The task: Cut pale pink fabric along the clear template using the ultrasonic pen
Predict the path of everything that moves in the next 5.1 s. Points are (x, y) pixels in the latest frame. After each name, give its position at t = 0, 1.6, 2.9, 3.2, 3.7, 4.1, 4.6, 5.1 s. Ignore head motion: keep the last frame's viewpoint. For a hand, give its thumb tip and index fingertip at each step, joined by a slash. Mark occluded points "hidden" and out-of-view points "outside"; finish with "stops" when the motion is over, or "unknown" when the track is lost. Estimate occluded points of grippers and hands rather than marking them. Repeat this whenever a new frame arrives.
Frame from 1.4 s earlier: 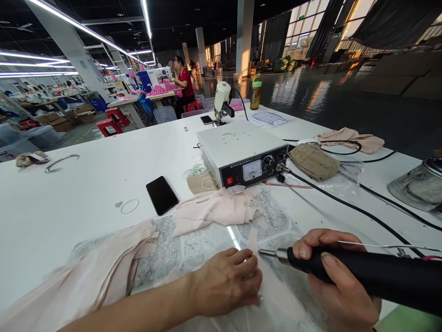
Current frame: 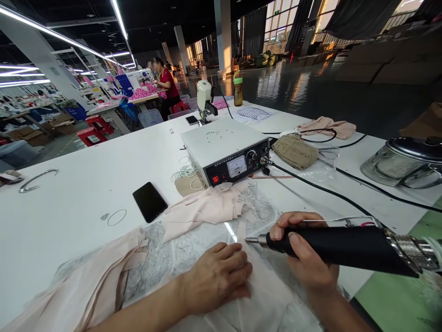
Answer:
black ultrasonic cutting pen: (335, 246) (337, 272) (339, 267) (346, 272) (340, 278) (340, 276) (335, 271) (328, 267)
right hand: (291, 229)/(295, 227) (322, 257)/(326, 253) (308, 249)/(314, 245) (317, 252)/(322, 248) (318, 259)/(322, 257) (312, 258)/(318, 257) (307, 255)/(312, 253) (299, 252)/(305, 253)

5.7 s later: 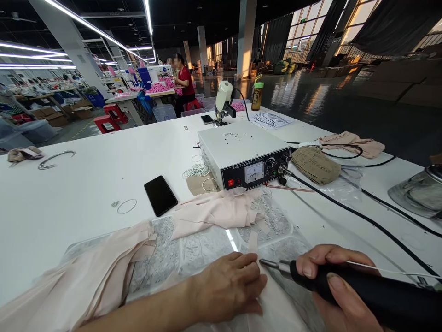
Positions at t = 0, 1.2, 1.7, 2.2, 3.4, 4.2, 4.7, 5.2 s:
black ultrasonic cutting pen: (366, 290) hidden hidden outside stops
pale pink fabric piece: (274, 301) (269, 312) (274, 319) outside outside outside outside outside
pale pink fabric piece: hidden (181, 305) (181, 305) (181, 305) (181, 305) (181, 305) (181, 305) (194, 294)
left hand: (265, 317)/(265, 281) outside/(242, 323) outside/(245, 303) (260, 323)/(256, 323) outside unknown

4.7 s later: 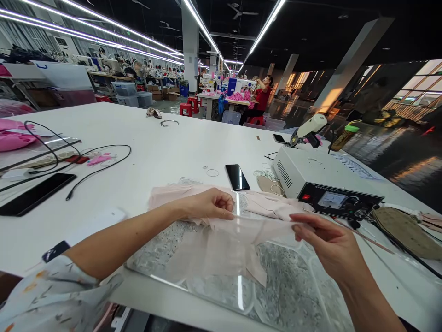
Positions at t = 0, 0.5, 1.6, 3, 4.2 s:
pale pink fabric piece: (252, 234) (230, 249) (235, 245) (203, 196) (290, 210)
pale pink fabric piece: (211, 258) (222, 258) (225, 255) (204, 203) (278, 210)
left hand: (239, 216)/(226, 214) (205, 252)/(215, 254) (210, 248)/(210, 259) (182, 180)/(189, 185) (278, 211)/(279, 205)
right hand: (295, 224)/(290, 217) (262, 273)/(253, 268) (276, 264)/(265, 261) (251, 184)/(247, 190) (293, 221)/(296, 215)

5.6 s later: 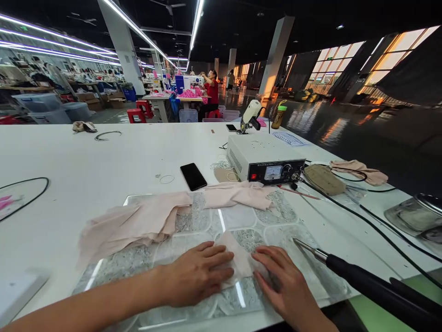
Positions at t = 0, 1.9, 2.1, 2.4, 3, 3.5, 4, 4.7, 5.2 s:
black ultrasonic cutting pen: (369, 288) (351, 254) (353, 261) (336, 246) (315, 228) (309, 221) (311, 223) (316, 230) (295, 222)
pale pink fabric piece: (231, 258) (216, 280) (215, 282) (214, 283) (214, 283) (214, 283) (213, 284) (210, 283) (208, 284)
left hand: (220, 289)/(231, 276) (254, 273)/(262, 270) (253, 273)/(262, 273) (253, 274)/(262, 272) (253, 274)/(261, 271) (253, 273)/(261, 271) (253, 275)/(261, 273) (250, 274)/(255, 271) (250, 273)/(256, 272)
right hand: (264, 264)/(256, 254) (392, 277)/(383, 250) (401, 285)/(377, 262) (368, 271)/(358, 268) (347, 258)/(345, 259) (342, 251)/(338, 249) (337, 250)/(335, 249) (338, 253)/(335, 250) (319, 249)/(318, 246)

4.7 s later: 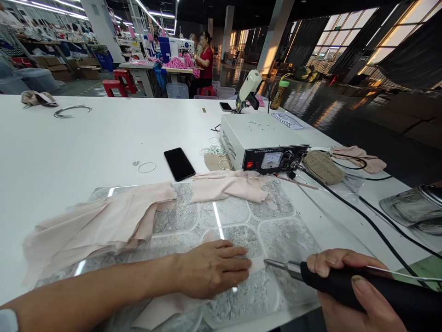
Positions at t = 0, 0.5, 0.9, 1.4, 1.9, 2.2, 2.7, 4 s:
black ultrasonic cutting pen: (369, 290) (351, 286) (354, 285) (363, 304) (363, 303) (372, 299) (365, 290) (333, 307)
pale pink fabric piece: (193, 295) (192, 296) (192, 295) (192, 296) (192, 296) (192, 290) (197, 282) (199, 280)
left hand: (241, 283)/(247, 276) (240, 282)/(248, 277) (241, 281)/(247, 276) (242, 283)/(247, 277) (239, 283)/(249, 276) (234, 281)/(247, 270) (233, 281)/(257, 269) (232, 283)/(258, 273)
right hand: (354, 272)/(349, 267) (332, 269)/(329, 263) (329, 268)/(328, 265) (349, 288)/(342, 281) (350, 283)/(348, 278) (342, 272)/(342, 266) (344, 270)/(343, 262) (332, 293)/(329, 288)

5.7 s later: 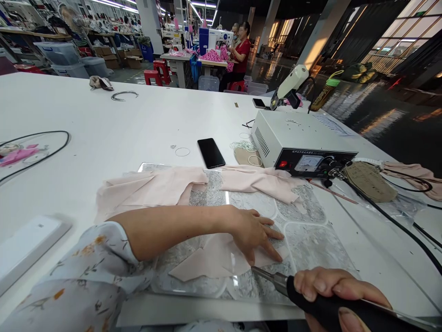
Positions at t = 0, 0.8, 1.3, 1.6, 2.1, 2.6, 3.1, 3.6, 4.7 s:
black ultrasonic cutting pen: hidden outside outside outside outside outside outside outside (432, 303)
pale pink fabric piece: (222, 255) (259, 253) (274, 264) (274, 262) (272, 259) (269, 257) stops
left hand: (254, 265)/(280, 263) (243, 253)/(250, 253) (264, 264)/(271, 256) (263, 261)/(270, 255) (268, 245)/(271, 253) (266, 244)/(272, 251) (263, 244)/(271, 250) (266, 245)/(274, 252) (267, 247)/(270, 251)

